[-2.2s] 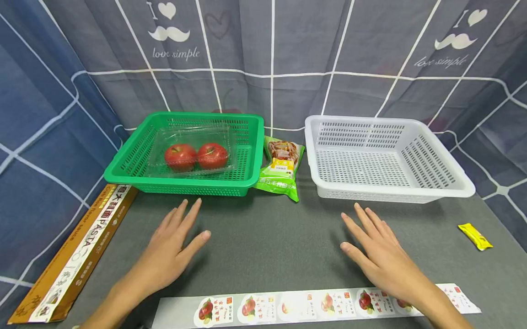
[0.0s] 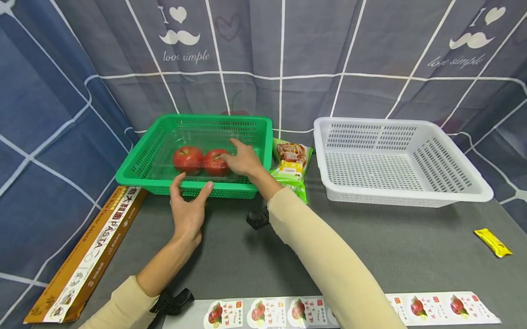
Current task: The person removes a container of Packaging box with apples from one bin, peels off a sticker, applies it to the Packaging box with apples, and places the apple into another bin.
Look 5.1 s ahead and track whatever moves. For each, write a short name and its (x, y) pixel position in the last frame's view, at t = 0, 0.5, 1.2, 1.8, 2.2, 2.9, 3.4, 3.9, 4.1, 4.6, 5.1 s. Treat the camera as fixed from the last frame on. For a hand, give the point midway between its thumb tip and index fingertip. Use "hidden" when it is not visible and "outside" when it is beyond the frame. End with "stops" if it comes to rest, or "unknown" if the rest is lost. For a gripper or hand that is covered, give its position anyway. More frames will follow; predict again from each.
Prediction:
clear plastic box with two red apples: (198, 155) (196, 157) (196, 156) (200, 145) (217, 141) (259, 159) (285, 188) (299, 222) (303, 240) (303, 243) (301, 236)
right hand: (222, 145) (217, 147) (218, 148) (229, 133) (251, 132) (307, 151) (338, 179) (354, 210) (355, 222) (350, 233) (344, 226)

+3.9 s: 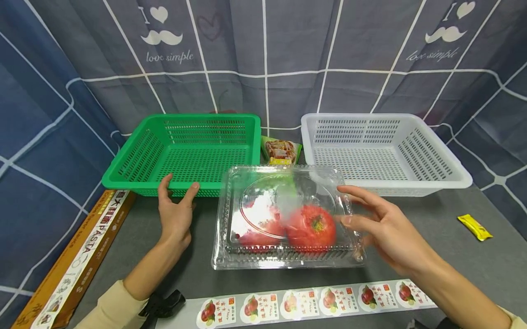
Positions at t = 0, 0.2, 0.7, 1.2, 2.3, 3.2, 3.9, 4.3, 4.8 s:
clear plastic box with two red apples: (287, 217) (291, 234) (292, 238) (290, 230) stops
left hand: (178, 177) (178, 177) (177, 177) (178, 176) (172, 179) (192, 257) (195, 302) (194, 312) (192, 317)
right hand: (339, 202) (341, 214) (337, 225) (332, 219) (334, 221) (327, 256) (236, 308) (215, 312) (208, 314)

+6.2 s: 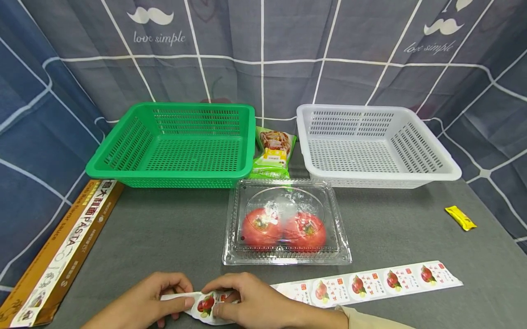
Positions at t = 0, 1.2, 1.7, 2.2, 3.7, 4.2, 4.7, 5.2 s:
white sticker with apple picture: (209, 306) (216, 309) (221, 311) (227, 317) (284, 220) (285, 218) stops
left hand: (186, 306) (188, 305) (187, 300) (185, 301) (189, 290) (223, 235) (239, 223) (240, 223)
right hand: (201, 308) (209, 317) (217, 316) (228, 320) (289, 217) (289, 211) stops

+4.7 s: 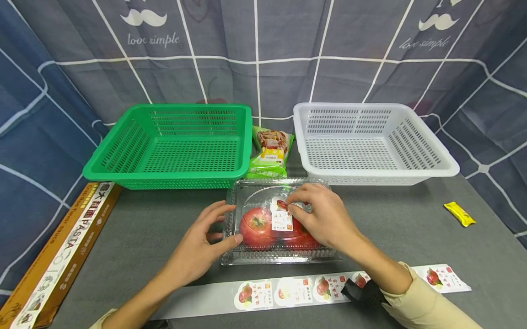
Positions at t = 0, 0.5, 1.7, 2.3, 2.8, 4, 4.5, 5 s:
left hand: (237, 223) (238, 223) (276, 218) (271, 213) (270, 214) unknown
right hand: (285, 208) (284, 209) (288, 214) (286, 231) (290, 218) (285, 219) (293, 222) (301, 211)

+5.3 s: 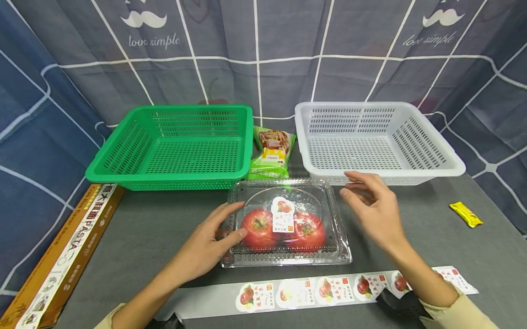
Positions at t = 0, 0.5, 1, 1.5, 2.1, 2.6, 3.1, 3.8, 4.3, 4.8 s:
clear plastic box with two red apples: (285, 223) (285, 223) (285, 225) (289, 236) (312, 174) (346, 125) (368, 127) (366, 140) stops
white sticker with apple picture: (283, 215) (283, 215) (284, 217) (287, 226) (307, 165) (342, 114) (369, 114) (369, 131) stops
left hand: (243, 217) (237, 210) (236, 214) (228, 218) (248, 160) (292, 115) (331, 111) (336, 126) (330, 133) (330, 134)
right hand: (344, 182) (392, 165) (389, 167) stops

